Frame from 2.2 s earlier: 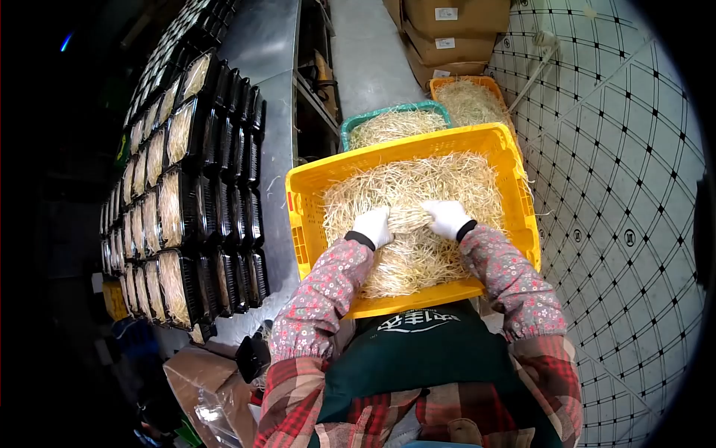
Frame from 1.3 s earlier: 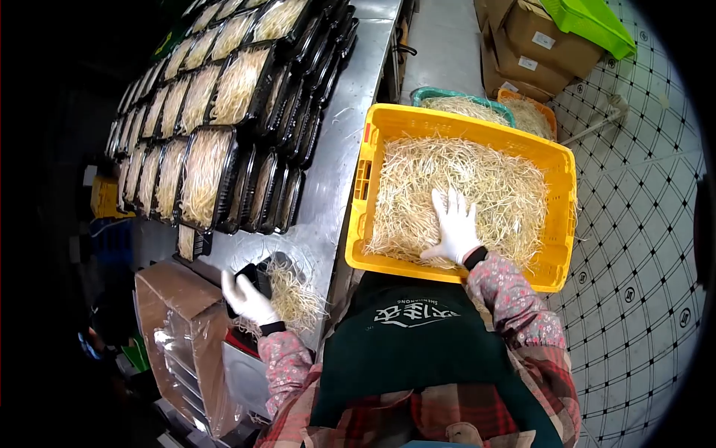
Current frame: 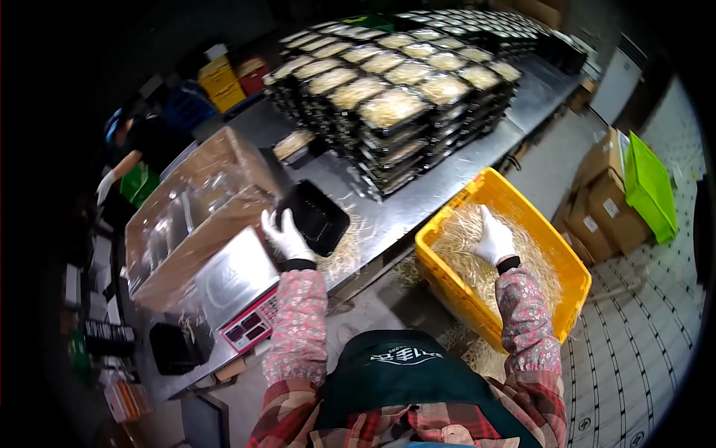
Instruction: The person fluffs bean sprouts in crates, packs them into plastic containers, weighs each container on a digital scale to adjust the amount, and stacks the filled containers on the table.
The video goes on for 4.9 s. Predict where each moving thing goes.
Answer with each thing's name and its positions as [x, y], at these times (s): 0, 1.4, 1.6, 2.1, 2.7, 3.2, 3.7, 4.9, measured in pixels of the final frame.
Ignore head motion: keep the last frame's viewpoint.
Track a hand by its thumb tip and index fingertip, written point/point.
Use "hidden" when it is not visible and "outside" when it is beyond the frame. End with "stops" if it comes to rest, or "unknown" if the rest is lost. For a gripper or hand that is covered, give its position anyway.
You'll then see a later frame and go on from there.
black plastic tray: [312, 217] [239, 260] stops
handful of bean sprouts: [468, 233] [227, 258] [225, 255] [215, 260] [215, 260] [236, 253] [226, 254] [235, 258]
left hand: [287, 212]/[266, 210] [228, 266]/[219, 250] [227, 266]/[218, 250] [163, 291]/[159, 282] [197, 281]/[177, 266] [237, 263]/[223, 245] [224, 274]/[207, 250] [239, 264]/[226, 239]
right hand: [473, 246]/[485, 204] [249, 247]/[250, 244] [246, 227]/[248, 226] [311, 212]/[314, 209] [235, 253]/[221, 242] [245, 240]/[246, 237] [237, 240]/[223, 220] [210, 244]/[219, 227]

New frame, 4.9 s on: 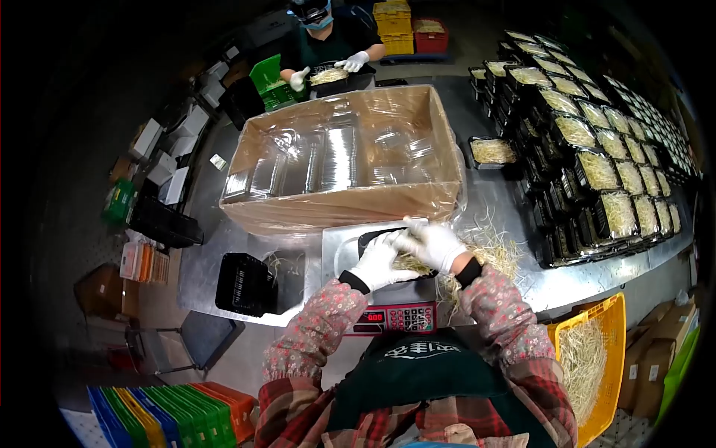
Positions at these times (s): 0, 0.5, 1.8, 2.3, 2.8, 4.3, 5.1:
black plastic tray: [397, 253] [397, 253] [397, 253] [400, 256] [401, 258] [494, 140] [494, 140]
clear plastic lid: hidden [401, 154] [400, 260] [401, 254] [400, 256] [494, 139] [494, 139]
handful of bean sprouts: [407, 260] [399, 253] [399, 253] [400, 258] [401, 259] [493, 140] [493, 140]
left hand: [412, 273]/[408, 234] [388, 272]/[365, 223] [373, 286]/[372, 279] [367, 244]/[369, 239] [368, 284]/[367, 280] [500, 289]/[501, 269] [540, 191]/[529, 204]
right hand: [400, 243]/[411, 219] [415, 151]/[417, 153] [428, 274]/[419, 248] [423, 231]/[423, 230] [436, 273]/[443, 268] [469, 250]/[465, 240] [554, 249]/[546, 255]

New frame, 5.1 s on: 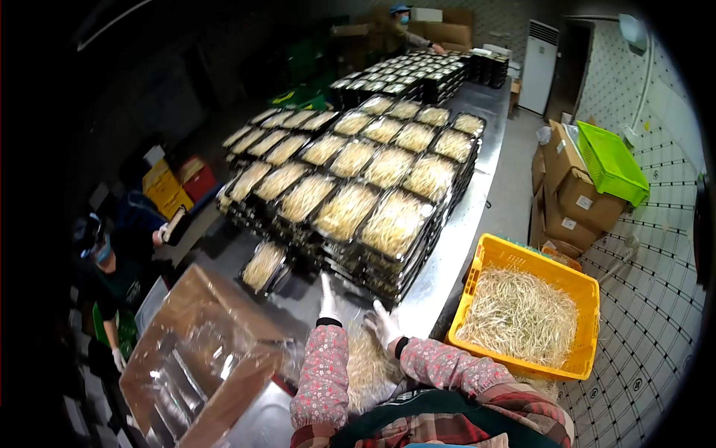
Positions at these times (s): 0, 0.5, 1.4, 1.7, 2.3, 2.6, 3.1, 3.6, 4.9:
block of stacked sprout containers: [401, 190] [409, 182] [428, 158] [436, 151] stops
stack of filled sprout containers: [305, 202] [305, 202] [305, 202] [305, 202] [305, 202] [305, 202] [312, 210] [333, 192] [324, 162]
left hand: [322, 275]/[332, 283] [325, 251]/[350, 248] [358, 214]/[377, 218] [374, 195]/[388, 205] [397, 207]/[391, 224] [337, 274]/[336, 269] [290, 250]/[305, 241] [311, 225]/[321, 221] [342, 220]/[338, 226]
right hand: [377, 302]/[383, 302] [378, 294]/[384, 288] [414, 244]/[412, 243] [425, 226]/[422, 225] [425, 226]/[423, 231] [402, 255]/[405, 241] [399, 258]/[400, 246] stops

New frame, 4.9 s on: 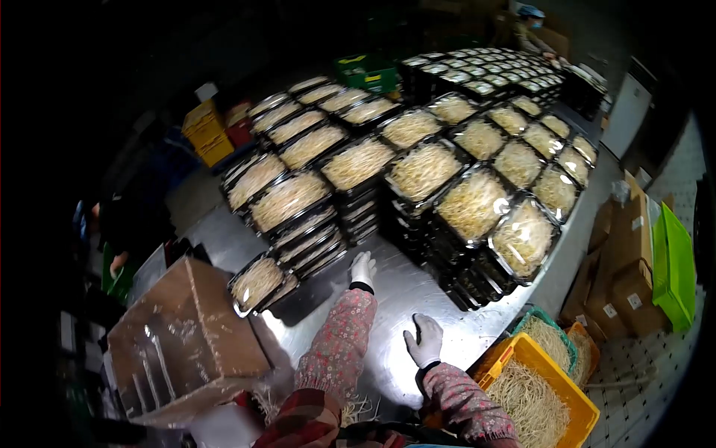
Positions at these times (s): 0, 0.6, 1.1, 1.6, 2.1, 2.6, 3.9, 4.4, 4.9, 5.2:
black plastic tray: [257, 284] [257, 284] [257, 284] [257, 284] [257, 284] [257, 284] [310, 252] [352, 222] [347, 227] [347, 227]
clear plastic lid: [257, 283] [257, 283] [257, 283] [257, 283] [257, 283] [257, 283] [309, 249] [353, 219] [345, 225] [345, 225]
handful of bean sprouts: [257, 284] [257, 284] [257, 284] [257, 284] [257, 284] [257, 284] [311, 250] [353, 220] [346, 226] [346, 226]
stack of filled sprout containers: [358, 179] [358, 179] [358, 179] [358, 179] [432, 123] [441, 120] [441, 120] [441, 120] [441, 120] hidden
stack of filled sprout containers: [295, 215] [295, 215] [294, 214] [333, 190] [376, 160] [387, 152] [387, 150] [387, 150] [387, 150] hidden
lidded black tray of sprouts: hidden hidden hidden hidden hidden [257, 296] [312, 266] [354, 236] [348, 243] [348, 243]
left hand: [366, 249]/[362, 250] [290, 297]/[291, 290] [267, 251]/[285, 234] [298, 215]/[321, 208] [341, 189]/[366, 185] [363, 191]/[376, 192] [312, 270]/[296, 248] [358, 239]/[339, 217] [328, 369]/[312, 345] [221, 427]/[194, 415]
right hand: [408, 333]/[418, 316] [408, 333]/[415, 317] [408, 333]/[413, 319] [406, 333]/[412, 320] [402, 334]/[412, 318] [402, 333]/[412, 316] [330, 264]/[333, 263] [382, 268]/[385, 259] [414, 435]/[424, 413] [409, 437]/[410, 425]

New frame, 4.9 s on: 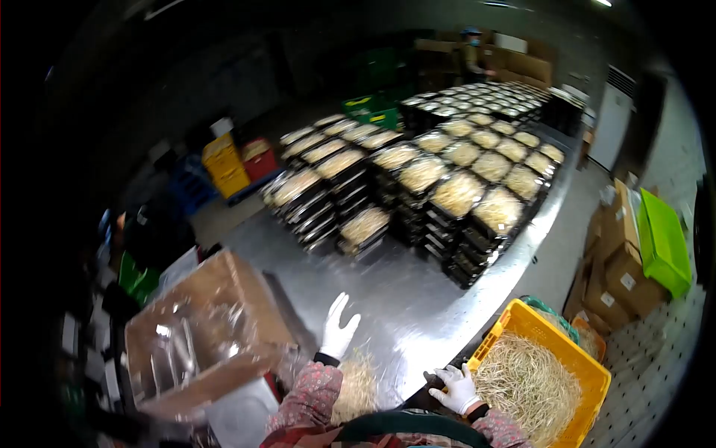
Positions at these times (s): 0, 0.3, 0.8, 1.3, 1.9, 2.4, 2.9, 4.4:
black plastic tray: hidden outside outside [147, 441] [372, 364] [366, 358] stops
left hand: [358, 317]/[345, 296] [251, 384]/[226, 371] outside [167, 446]/outside [378, 380]/[382, 362] [544, 407]/[536, 397] [555, 405]/[537, 403] [511, 382]/[511, 378]
right hand: [433, 389]/[439, 366] [428, 397]/[428, 383] [430, 394]/[428, 388] [430, 396]/[430, 389] outside/[511, 444] [544, 408]/[564, 404] [543, 412]/[555, 407] [551, 410]/[556, 398]

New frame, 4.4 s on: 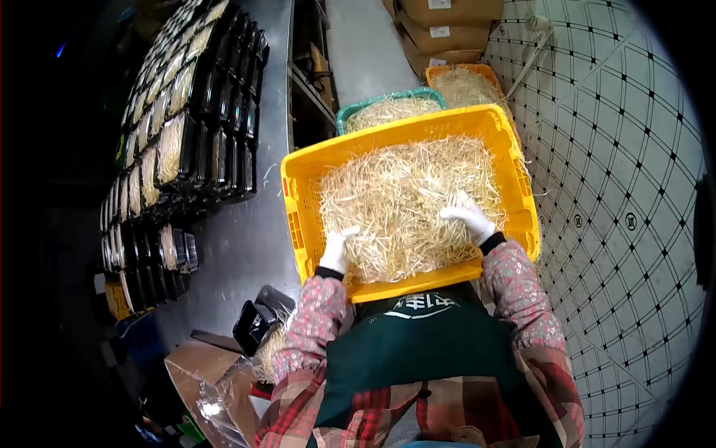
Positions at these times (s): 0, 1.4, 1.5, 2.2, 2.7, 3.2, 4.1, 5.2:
handful of bean sprouts: hidden hidden hidden [368, 210] [362, 181] [398, 209] [460, 159] [401, 201]
left hand: [356, 230]/[358, 222] [343, 233]/[342, 223] [339, 233]/[341, 224] [376, 223]/[371, 213] [351, 192]/[343, 195] [380, 271]/[351, 236] [366, 238]/[369, 214] [339, 258]/[327, 244]
right hand: [440, 212]/[439, 190] [445, 207]/[446, 196] [445, 204]/[448, 195] [378, 236]/[390, 208] [374, 179]/[384, 167] [427, 192]/[434, 152] [469, 171]/[470, 162] [414, 222]/[418, 175]

